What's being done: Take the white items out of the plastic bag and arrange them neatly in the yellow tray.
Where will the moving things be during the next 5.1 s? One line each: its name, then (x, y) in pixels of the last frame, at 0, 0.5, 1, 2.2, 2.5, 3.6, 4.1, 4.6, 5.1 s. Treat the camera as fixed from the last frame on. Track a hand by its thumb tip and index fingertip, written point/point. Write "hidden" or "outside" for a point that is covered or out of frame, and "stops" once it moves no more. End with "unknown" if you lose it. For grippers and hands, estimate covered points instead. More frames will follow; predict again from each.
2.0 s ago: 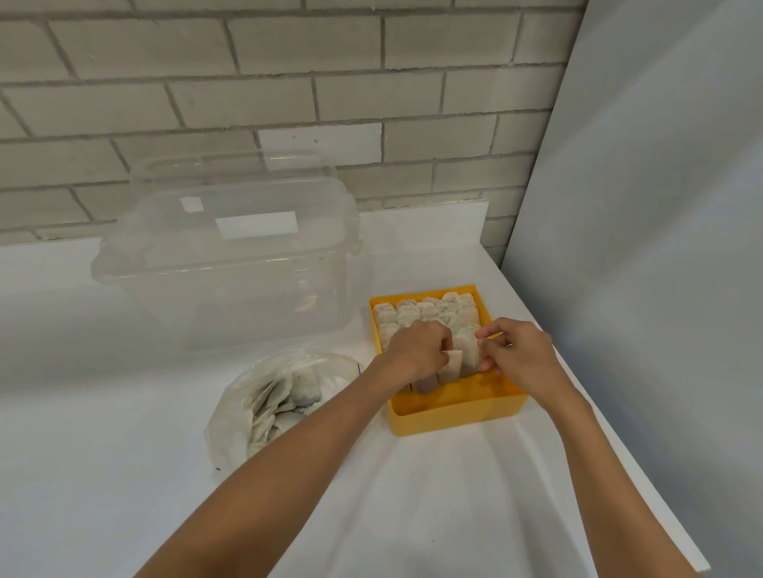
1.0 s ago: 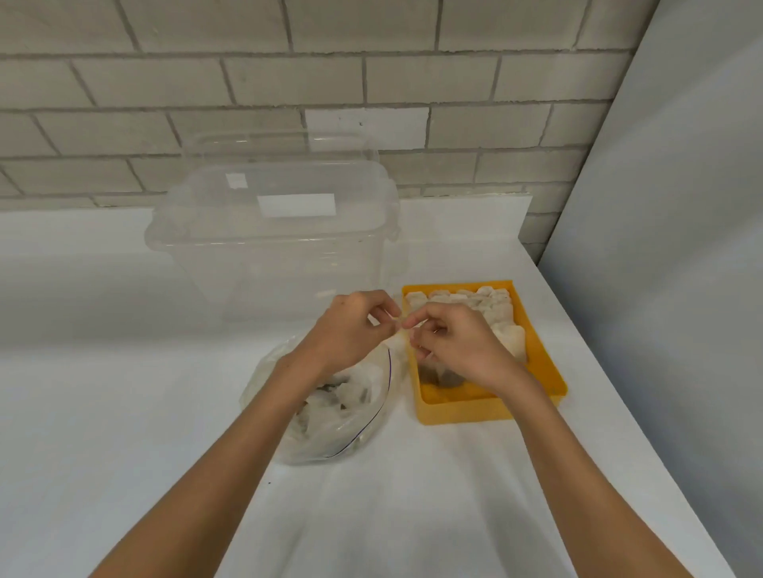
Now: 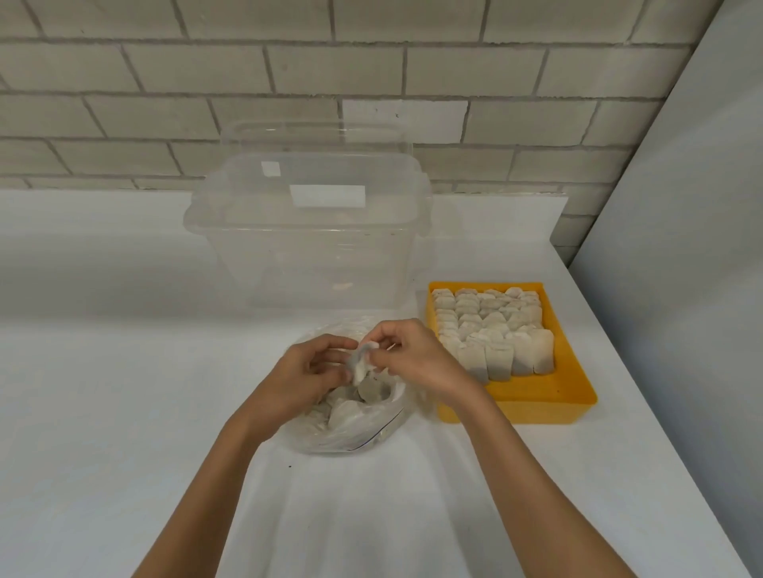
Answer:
white tea bag: (361, 361) (363, 341) (331, 339) (357, 323) (372, 340) (427, 338) (454, 341) (540, 352) (550, 362)
white tea bag: hidden hidden hidden (389, 309) (391, 313) (525, 364) stops
left hand: (349, 375)/(358, 349) (370, 351)/(369, 328) (326, 320)/(327, 319) (354, 300)/(356, 301) (374, 309)/(377, 311) (431, 316)/(433, 318) (445, 318)/(448, 319) (542, 332)/(555, 330) (539, 338)/(552, 343)
right hand: (368, 357)/(359, 350) (370, 326)/(365, 319) (375, 360)/(365, 352) (390, 313)/(389, 307) (397, 301)/(393, 306) (524, 349)/(514, 353) (526, 334)/(516, 332) (563, 326)/(552, 325) (584, 332)/(574, 333)

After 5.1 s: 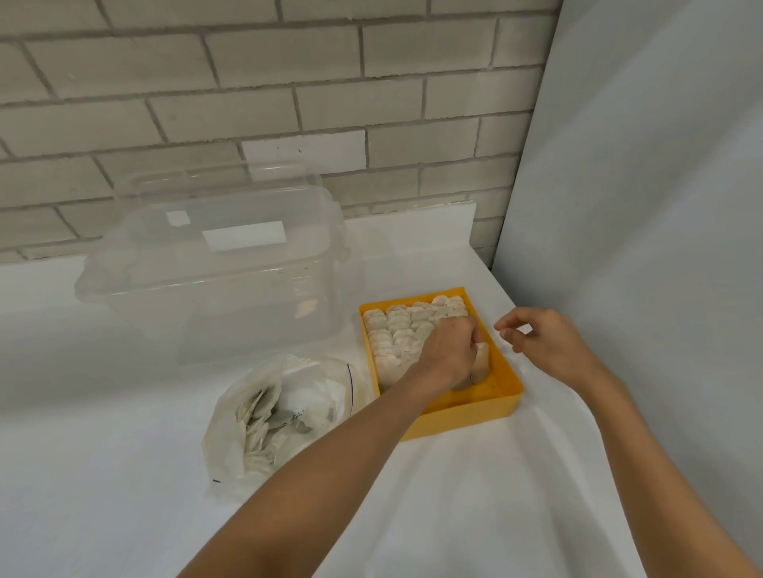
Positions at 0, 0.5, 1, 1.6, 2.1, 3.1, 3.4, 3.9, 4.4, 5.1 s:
white tea bag: hidden hidden hidden hidden hidden (256, 411) (250, 405) (271, 382) (304, 383) (353, 369)
white tea bag: hidden hidden hidden hidden hidden (278, 459) (275, 425) (329, 355) (388, 379) (389, 387)
left hand: (467, 341)/(479, 342) (467, 334)/(462, 329) (381, 315)/(387, 307) (259, 442)/(279, 425) (271, 425)/(281, 424) (252, 389)/(255, 391) (241, 389)/(245, 381) (264, 367)/(268, 361) (299, 366)/(303, 361) (352, 353)/(362, 345)
right hand: (502, 328)/(494, 330) (496, 329)/(489, 332) (425, 337)/(416, 338) (302, 451)/(286, 424) (295, 457)/(291, 443) (288, 454)/(271, 448) (281, 417)/(282, 414) (338, 341)/(341, 341) (398, 365)/(394, 365) (415, 352)/(413, 346)

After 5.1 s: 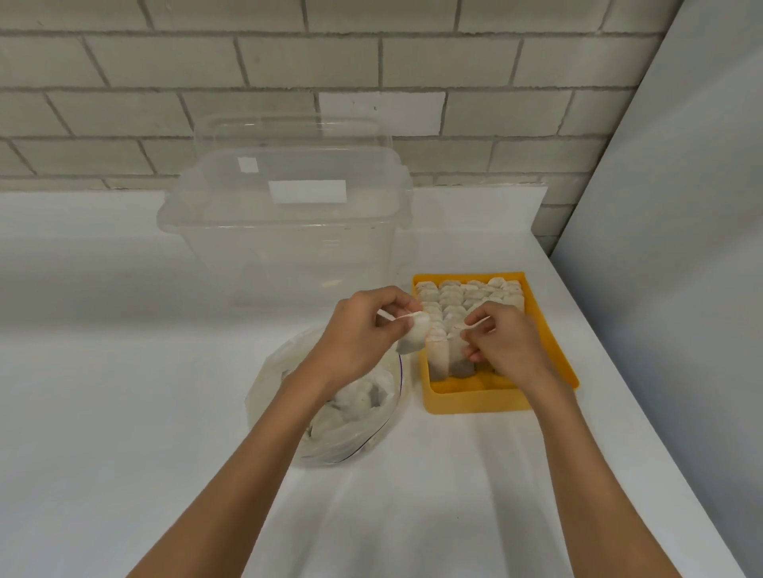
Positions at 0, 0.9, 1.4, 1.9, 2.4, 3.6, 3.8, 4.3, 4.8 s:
white tea bag: (412, 333) (468, 361) stops
white tea bag: hidden hidden hidden hidden hidden (351, 359) (351, 353) (345, 337) (352, 320)
white tea bag: hidden hidden hidden hidden hidden (327, 346) (325, 346) (331, 361) (326, 347)
left hand: (410, 318)/(421, 311) (458, 330)/(459, 331) (452, 317)/(450, 310) (321, 357)/(336, 357) (307, 385)/(322, 385) (338, 343)/(352, 347) (336, 346)/(348, 344) (321, 334)/(350, 341) (336, 340)/(350, 333)
right hand: (467, 329)/(467, 322) (503, 335)/(496, 334) (481, 325)/(470, 323) (361, 355)/(347, 358) (340, 417)/(318, 408) (350, 340)/(346, 340) (353, 326)/(352, 325) (362, 326)/(363, 325) (368, 306)/(366, 298)

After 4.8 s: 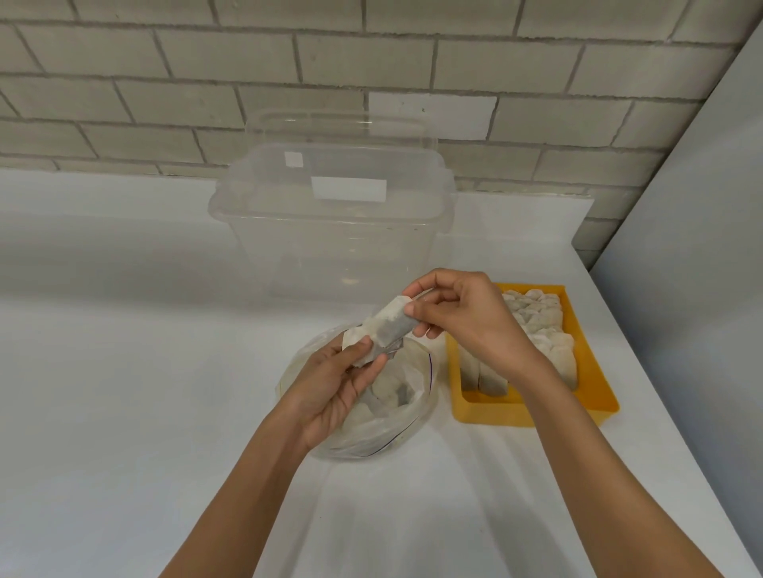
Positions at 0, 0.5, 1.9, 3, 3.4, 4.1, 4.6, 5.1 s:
white tea bag: (391, 321) (396, 296) (532, 374) stops
white tea bag: hidden (392, 336) (423, 339) (495, 311) (561, 351) (548, 376) (553, 380) (560, 384)
white tea bag: hidden hidden (419, 322) (468, 303) (483, 323) (481, 330) (506, 327) (513, 304)
white tea bag: (361, 344) (376, 340) (404, 336) (449, 319) (466, 338) (463, 345) (488, 331) (516, 306)
left hand: (371, 338)/(385, 333) (384, 336)/(394, 328) (415, 341)/(422, 328) (446, 315)/(455, 309) (466, 334)/(475, 326) (464, 341)/(473, 333) (492, 329)/(485, 317) (512, 282)/(514, 279)
right hand: (407, 307)/(406, 299) (409, 279)/(397, 270) (529, 345)/(521, 333) (502, 311)/(496, 304) (566, 348)/(566, 347) (558, 370)/(556, 366) (504, 326)/(500, 309) (516, 309)/(510, 308)

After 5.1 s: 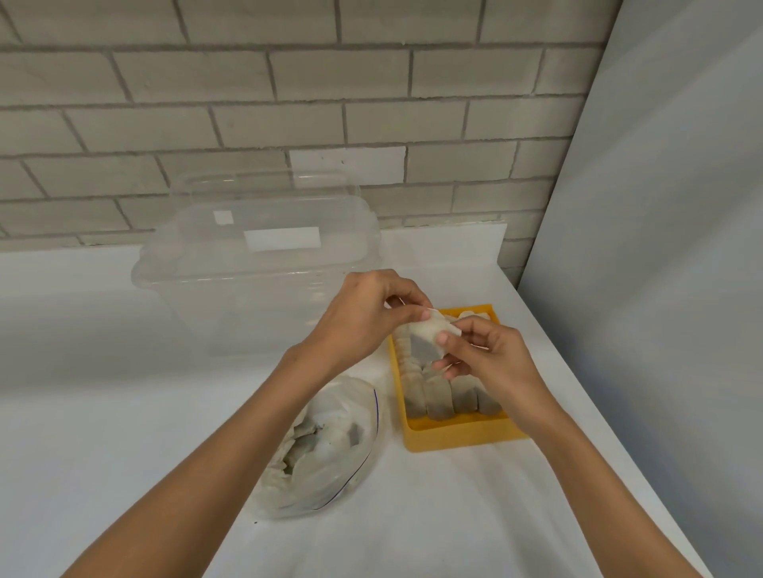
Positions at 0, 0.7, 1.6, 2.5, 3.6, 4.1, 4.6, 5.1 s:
white tea bag: (424, 334) (429, 327) (422, 400) hidden (414, 404) stops
white tea bag: (439, 333) (463, 343) (480, 360) (486, 342) (507, 391) stops
left hand: (430, 312)/(431, 309) (425, 306)/(434, 302) (415, 360)/(422, 369) (484, 353)/(497, 342) (457, 363)/(465, 354) (433, 357)/(440, 345) (306, 400)/(319, 397) (292, 421)/(291, 409)
right hand: (439, 335)/(435, 334) (465, 347)/(453, 344) (486, 353)/(483, 351) (488, 335)/(488, 327) (511, 371)/(501, 375) (478, 349)/(470, 338) (332, 395)/(323, 395) (304, 418)/(298, 410)

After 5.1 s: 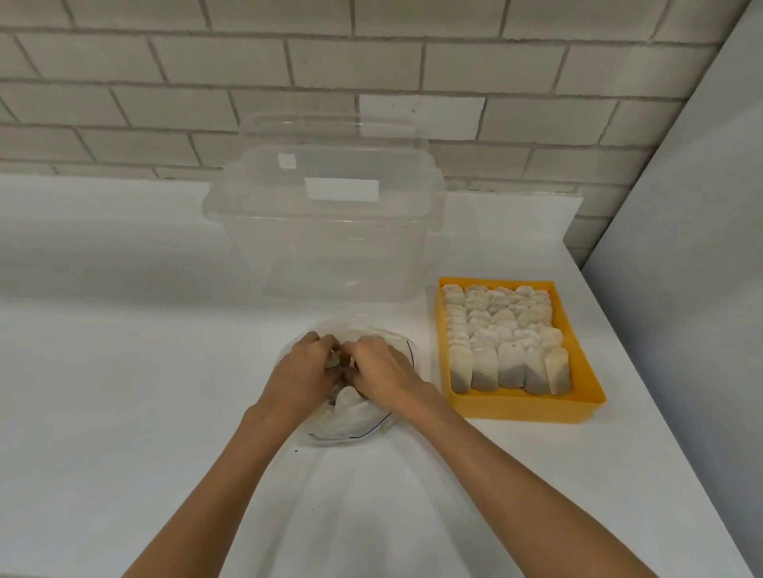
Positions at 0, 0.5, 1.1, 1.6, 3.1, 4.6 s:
white tea bag: hidden (330, 352) (329, 334) (325, 331) (486, 373) (488, 376)
white tea bag: hidden hidden hidden (350, 379) (520, 344) (520, 382)
left hand: (336, 367)/(337, 355) (329, 319)/(334, 343) (321, 319)/(326, 316) (315, 314)/(320, 312) (486, 340)/(487, 346) (480, 348)/(484, 346)
right hand: (348, 365)/(343, 358) (378, 339)/(380, 342) (331, 380)/(333, 365) (367, 365)/(361, 369) (527, 331)/(526, 329) (533, 363)/(513, 369)

